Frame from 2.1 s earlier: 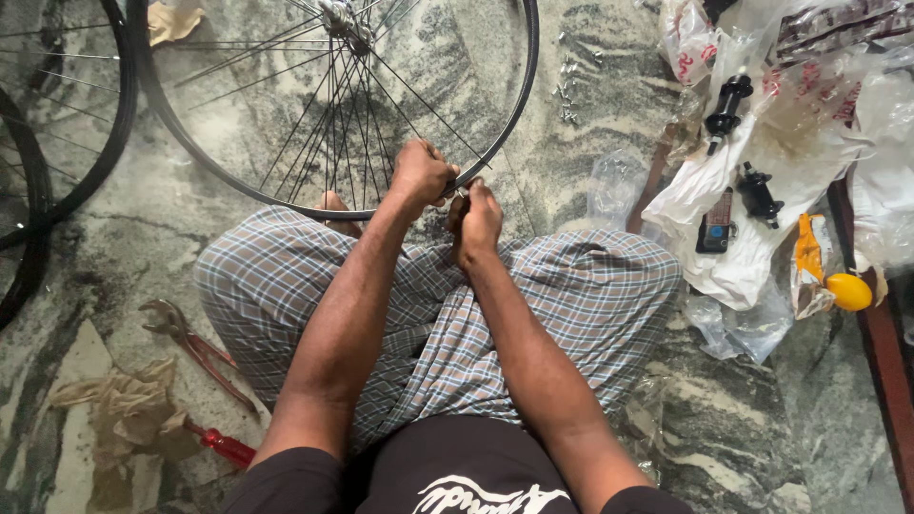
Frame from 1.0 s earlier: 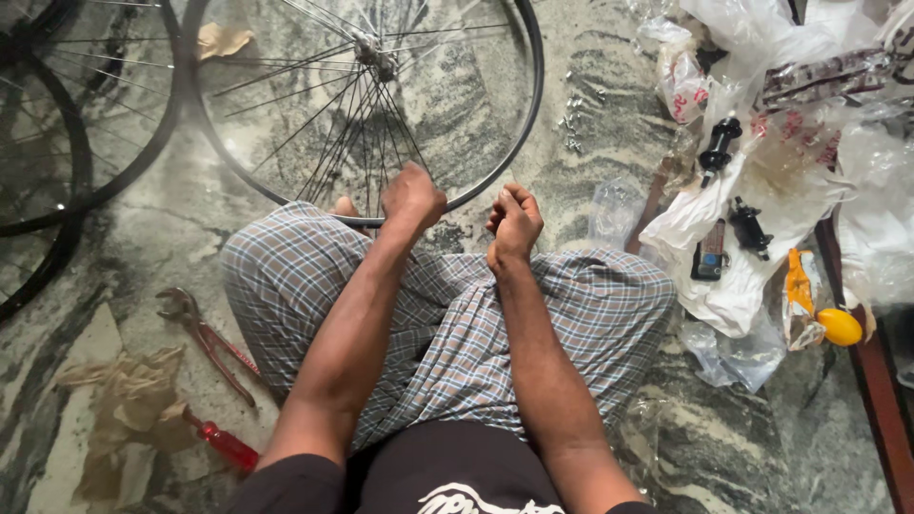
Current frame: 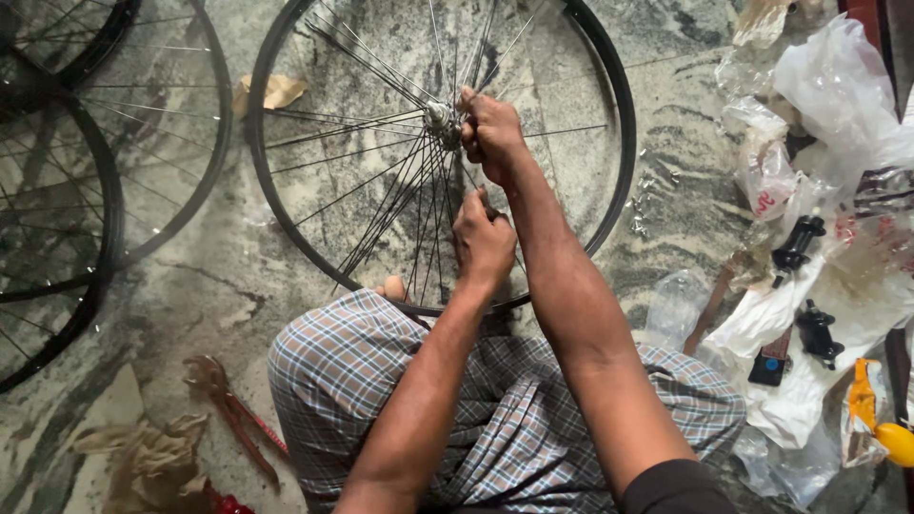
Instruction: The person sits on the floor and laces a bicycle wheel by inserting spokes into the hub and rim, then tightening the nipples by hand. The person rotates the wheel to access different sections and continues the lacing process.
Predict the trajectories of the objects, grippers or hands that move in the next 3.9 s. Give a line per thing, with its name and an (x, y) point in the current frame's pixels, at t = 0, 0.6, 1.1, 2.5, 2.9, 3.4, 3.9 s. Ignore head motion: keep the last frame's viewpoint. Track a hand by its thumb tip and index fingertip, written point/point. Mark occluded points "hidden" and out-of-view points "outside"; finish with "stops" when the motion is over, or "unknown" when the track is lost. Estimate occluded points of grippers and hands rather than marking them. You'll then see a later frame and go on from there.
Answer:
partly laced bicycle wheel with black rim and silver hub: (443, 123) (443, 125) (438, 143) (445, 133) stops
handful of small silver spoke nipples: hidden hidden (583, 319) (554, 291) (542, 292) (527, 295) (521, 290)
left hand: (494, 216)/(483, 192) (500, 202)/(487, 188) (505, 235)/(501, 217) (531, 262)/(523, 270) (527, 266)/(518, 268) (527, 260)/(514, 257) (527, 262)/(516, 266)
right hand: (466, 90)/(457, 109) (555, 123)/(554, 125) (583, 305)/(583, 295) (561, 282)/(562, 272) (560, 283)/(560, 272) (537, 291)/(539, 285) (523, 293)/(525, 286)

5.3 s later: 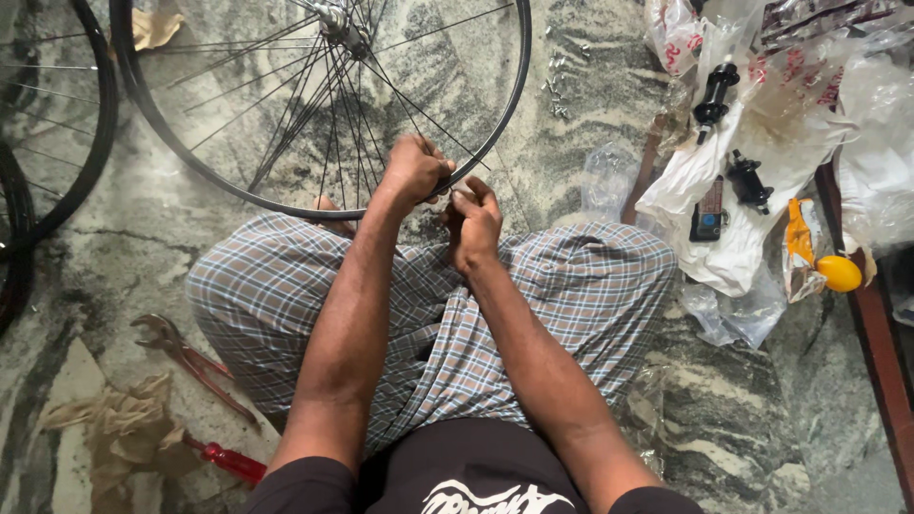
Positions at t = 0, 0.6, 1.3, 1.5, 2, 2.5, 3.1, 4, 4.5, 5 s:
left hand: (454, 162)/(442, 165) (452, 164)/(442, 169) (399, 163)/(374, 149) (416, 155)/(401, 170) (461, 165)/(452, 170) (465, 177)/(458, 188) (443, 157)/(426, 160) (452, 160)/(436, 172) stops
right hand: (462, 191)/(464, 181) (464, 187)/(461, 180) (518, 182)/(520, 167) (523, 178)/(523, 165) (510, 178)/(511, 171) (507, 170)/(502, 173) (457, 199)/(455, 191) (459, 195)/(458, 186) (461, 190)/(458, 180) (470, 185)/(458, 188)

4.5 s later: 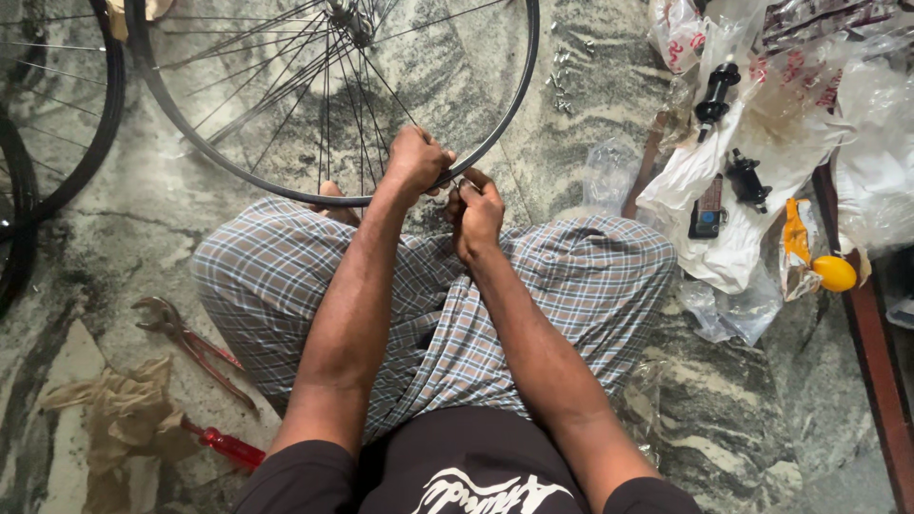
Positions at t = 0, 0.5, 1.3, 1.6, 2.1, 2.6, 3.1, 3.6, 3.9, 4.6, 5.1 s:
partly laced bicycle wheel with black rim and silver hub: (347, 19) (351, 21) (352, 18) (344, 26) (325, 28) (319, 7) (311, 13) (319, 17) (323, 15) (328, 18) (332, 29)
left hand: (455, 153)/(441, 165) (458, 153)/(442, 161) (455, 157)/(440, 168) (435, 169)/(427, 173) (373, 123)/(353, 119) (396, 97)/(396, 92) (357, 72)/(376, 81) (372, 88)/(364, 81) (369, 86)/(367, 78) (397, 82)/(399, 78) (435, 134)/(436, 138)
right hand: (465, 182)/(463, 172) (475, 177)/(462, 180) (467, 183)/(465, 174) (482, 178)/(471, 186) (495, 138)/(493, 140) outside (384, 70)/(400, 69) (346, 0)/(340, 10) outside (499, 121)/(492, 120) (522, 182)/(520, 169)

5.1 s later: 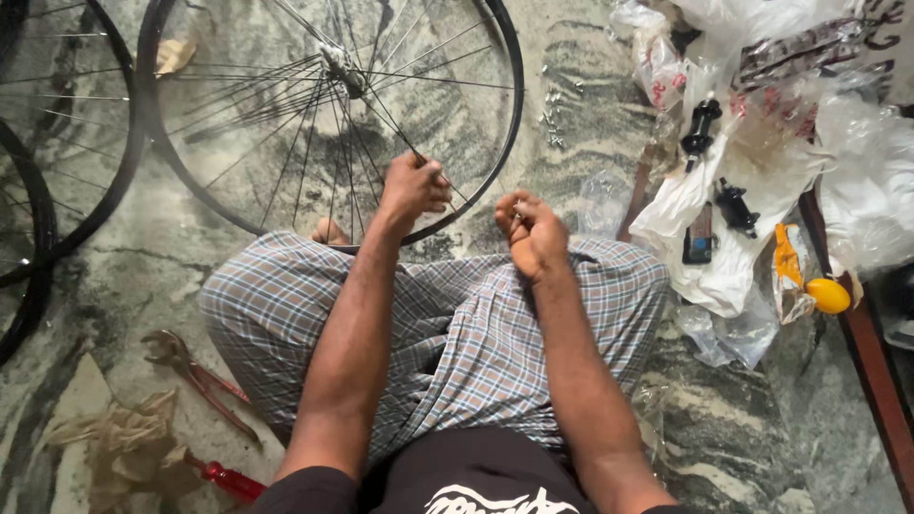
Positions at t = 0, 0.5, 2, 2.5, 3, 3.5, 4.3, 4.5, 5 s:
handful of small silver spoke nipples: (518, 213) (506, 216) hidden (455, 213) (456, 210) hidden hidden hidden hidden
left hand: (437, 162)/(438, 166) (453, 189)/(451, 199) (447, 181)/(440, 192) (457, 184)/(449, 195) (459, 180)/(449, 192) (459, 180)/(449, 192) (459, 182)/(451, 191) (460, 187)/(451, 197) (458, 189)/(450, 201)
right hand: (521, 204)/(519, 192) (510, 198)/(503, 188) (469, 216)/(469, 208) (460, 216)/(462, 209) (464, 213)/(463, 208) (466, 212)/(467, 205) (470, 209)/(467, 201) (473, 208)/(461, 207) (466, 216)/(466, 202)

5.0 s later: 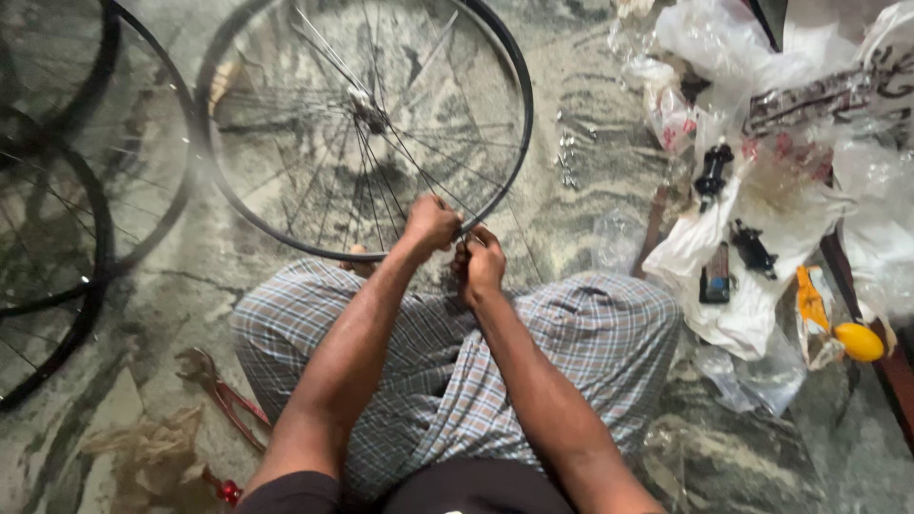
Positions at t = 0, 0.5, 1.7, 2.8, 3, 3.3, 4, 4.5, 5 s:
left hand: (463, 215)/(455, 226) (436, 207)/(436, 203) (464, 214)/(457, 213) (460, 201)/(451, 208) (454, 191)/(451, 201) (459, 196)/(453, 204) (459, 199)/(453, 207) (465, 210)/(457, 219) (465, 208)/(457, 215)
right hand: (471, 241)/(472, 228) (480, 240)/(479, 237) (496, 229)/(500, 226) (473, 228)/(474, 221) (478, 229)/(475, 220) (474, 231)/(474, 223) (476, 232)/(477, 226) (478, 241)/(488, 228) (482, 236)/(486, 225)

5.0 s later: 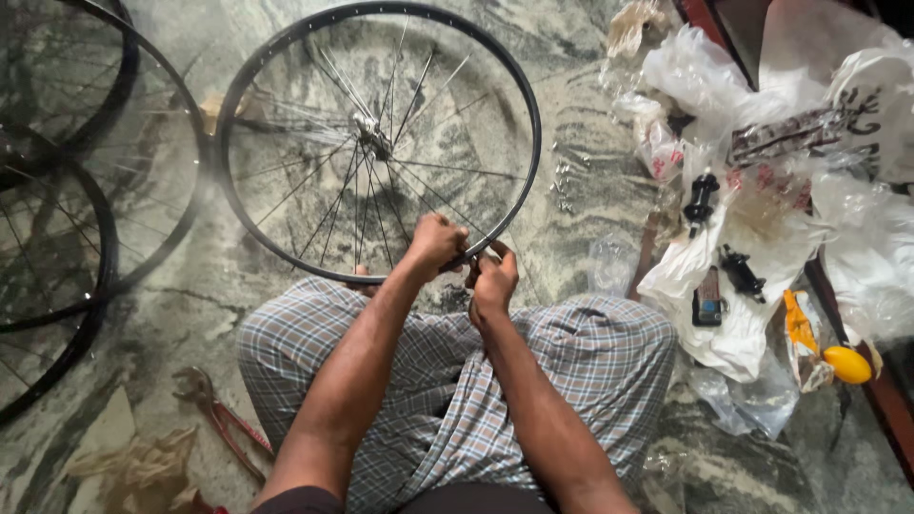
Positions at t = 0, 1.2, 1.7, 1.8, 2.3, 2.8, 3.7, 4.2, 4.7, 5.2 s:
partly laced bicycle wheel with black rim and silver hub: (374, 137) (371, 129) (374, 129) (380, 129) (368, 132) (343, 123) stops
left hand: (468, 226)/(460, 233) (471, 227)/(459, 234) (467, 230)/(457, 233) (463, 230)/(456, 227) (403, 250)/(397, 251) (395, 184)/(382, 188) (388, 176)/(373, 161) stops
right hand: (484, 253)/(488, 243) (485, 244)/(479, 250) (479, 254)/(481, 243) (486, 244)/(476, 252) (484, 238)/(482, 244) (495, 218)/(493, 221) (361, 106)/(366, 115) (357, 106)/(358, 120) (359, 112)/(354, 114) (354, 105)/(350, 114)

